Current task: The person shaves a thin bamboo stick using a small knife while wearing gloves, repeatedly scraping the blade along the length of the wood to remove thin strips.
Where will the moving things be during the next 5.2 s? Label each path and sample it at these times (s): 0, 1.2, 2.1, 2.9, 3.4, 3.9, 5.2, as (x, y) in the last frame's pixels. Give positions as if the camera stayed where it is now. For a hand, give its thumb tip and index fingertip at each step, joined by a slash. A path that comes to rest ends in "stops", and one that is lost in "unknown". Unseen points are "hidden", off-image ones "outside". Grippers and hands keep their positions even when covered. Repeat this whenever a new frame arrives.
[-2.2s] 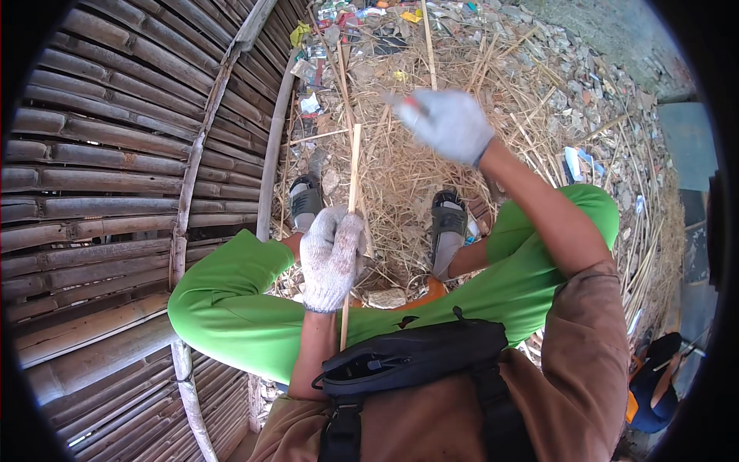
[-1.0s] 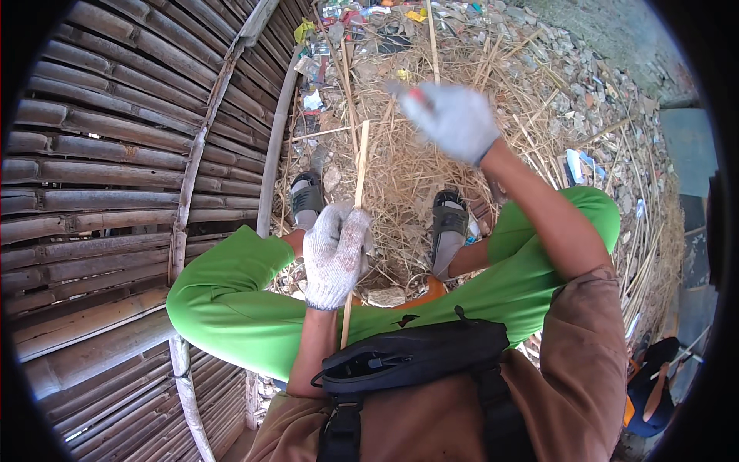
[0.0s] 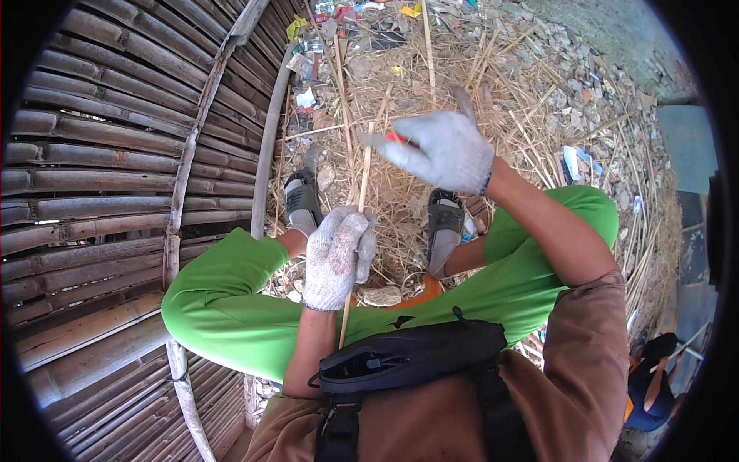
small red-handled knife: (393, 137) (423, 78) (382, 165) (383, 168) (392, 125) (427, 79) (392, 136)
left hand: (358, 217)/(368, 215) (364, 224)/(377, 225) (360, 221)/(364, 224) (363, 222)/(365, 229) (365, 222)/(363, 220) (367, 224)/(368, 220) (361, 228)/(358, 211)
right hand: (385, 144)/(416, 142) (404, 99)/(431, 105) (376, 176)/(404, 165) (374, 185)/(402, 171) (386, 132)/(416, 132) (409, 92)/(438, 100) (383, 153)/(414, 147)

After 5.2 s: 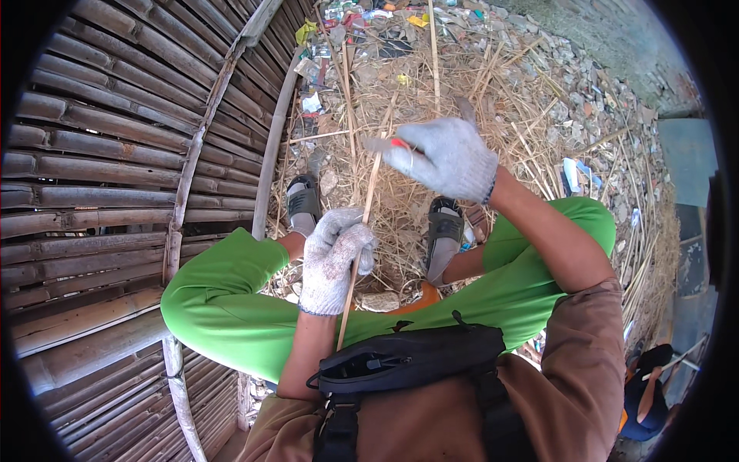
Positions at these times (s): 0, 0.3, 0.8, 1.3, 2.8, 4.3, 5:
small red-handled knife: (396, 143) (396, 141) (386, 175) (385, 177) (420, 111) (392, 165) (425, 100)
left hand: (363, 232)/(361, 215) (359, 231)/(360, 218) (361, 233)/(357, 220) (358, 229)/(364, 220) (370, 234)/(360, 224) (368, 238)/(357, 230) (374, 238)/(365, 227)
right hand: (387, 159)/(416, 155) (388, 156)/(417, 152) (378, 186)/(409, 175) (376, 185)/(408, 177) (405, 121)/(432, 128) (383, 173)/(413, 170) (410, 113)/(434, 120)

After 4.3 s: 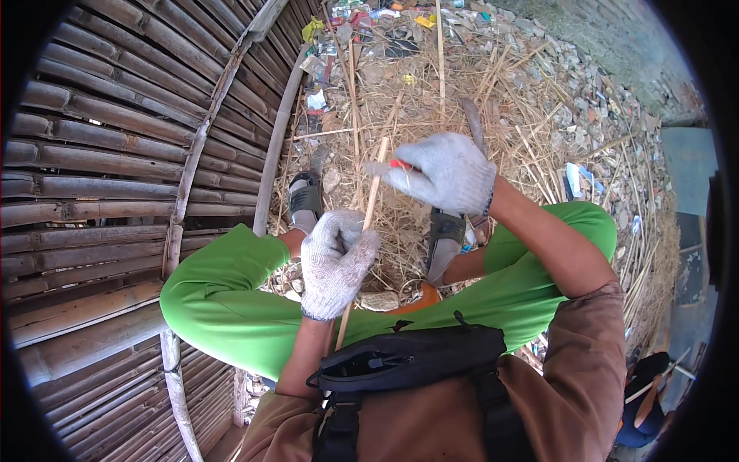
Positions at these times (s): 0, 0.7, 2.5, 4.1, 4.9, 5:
thin bamboo stick: (367, 219) (377, 219) (366, 220) (412, 204) (394, 202) (396, 206)
small red-handled knife: (397, 164) (433, 100) (386, 196) (515, 60) (459, 106) (455, 105)
left hand: (371, 237)/(361, 228) (377, 237)/(369, 225) (363, 227)/(362, 217) (373, 271)/(375, 276) (377, 263)/(376, 241) (376, 264)/(378, 243)
right hand: (388, 171)/(418, 170) (417, 113)/(440, 121) (377, 210)/(406, 198) (490, 31)/(473, 51) (413, 88)/(423, 109) (417, 86)/(419, 110)

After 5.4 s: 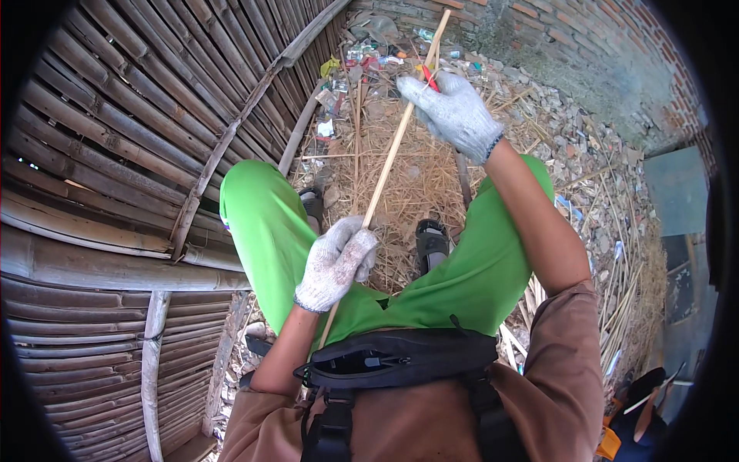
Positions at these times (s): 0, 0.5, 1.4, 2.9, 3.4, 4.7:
thin bamboo stick: (382, 179) (370, 190) (373, 197) (375, 191) stops
small red-handled knife: (430, 80) (394, 159) (404, 159) (425, 122) (400, 160) (393, 163)
left hand: (369, 236)/(372, 226) (366, 234)/(370, 236) (366, 237)/(367, 244) (364, 240)/(367, 242) (362, 244)/(363, 245) (360, 244)/(362, 251)
right hand: (399, 86)/(421, 108) (384, 167)/(402, 166) (395, 168)/(416, 169) (410, 134)/(432, 142) (390, 166)/(414, 171) (381, 170)/(407, 175)

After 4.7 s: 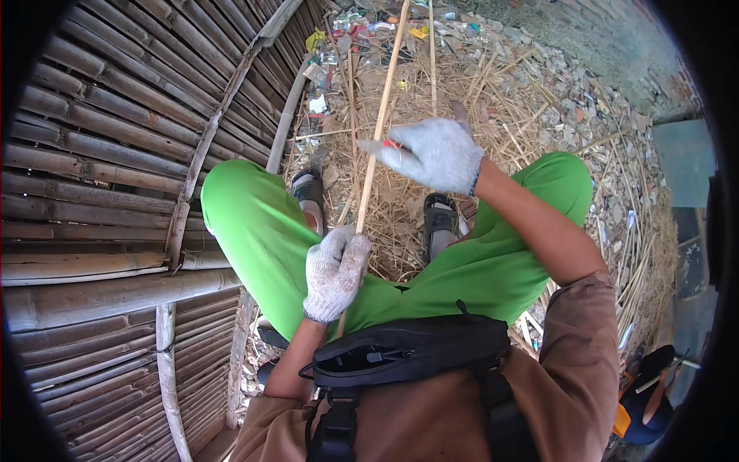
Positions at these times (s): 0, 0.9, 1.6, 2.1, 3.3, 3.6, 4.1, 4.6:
thin bamboo stick: (369, 173) (369, 177) (385, 170) (366, 177) (356, 172) (371, 165) (353, 167) (367, 164)
small red-handled knife: (390, 144) (398, 137) (437, 63) (389, 163) (373, 179) (413, 92) (374, 170) (408, 101)
left hand: (361, 238)/(364, 245) (364, 240)/(366, 240) (372, 248)/(372, 245) (358, 239)/(362, 227) (354, 234)/(354, 226) (359, 244)/(357, 233) (348, 236)/(347, 227) (357, 249)/(352, 241)
right hand: (377, 154)/(408, 155) (384, 147)/(417, 150) (420, 69)/(446, 80) (378, 181)/(406, 175) (367, 192)/(390, 181) (400, 99)/(426, 106) (368, 183)/(393, 172) (394, 111)/(425, 118)

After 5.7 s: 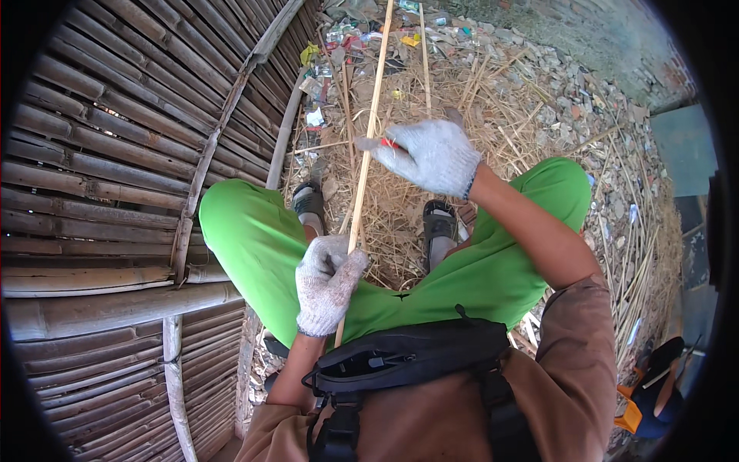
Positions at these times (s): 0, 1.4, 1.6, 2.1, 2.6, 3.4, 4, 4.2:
thin bamboo stick: (364, 173) (383, 172) (380, 171) (359, 156) (373, 152) (360, 143) (374, 153) (377, 157)
small red-handled knife: (388, 143) (439, 72) (398, 153) (390, 76) (417, 77) (417, 90) (416, 101) (409, 114)
left hand: (358, 256)/(349, 246) (367, 262)/(357, 255) (364, 260)/(353, 253) (356, 263)/(348, 255) (353, 274)/(344, 274) (347, 281)/(340, 275) (355, 277)/(345, 271) (356, 280)/(346, 273)
right hand: (376, 153)/(409, 152) (420, 81)/(448, 97) (390, 160)/(414, 163) (380, 87)/(412, 83) (407, 81)/(422, 87) (504, 10)/(514, 22) (406, 114)/(433, 114) (397, 128)/(428, 125)

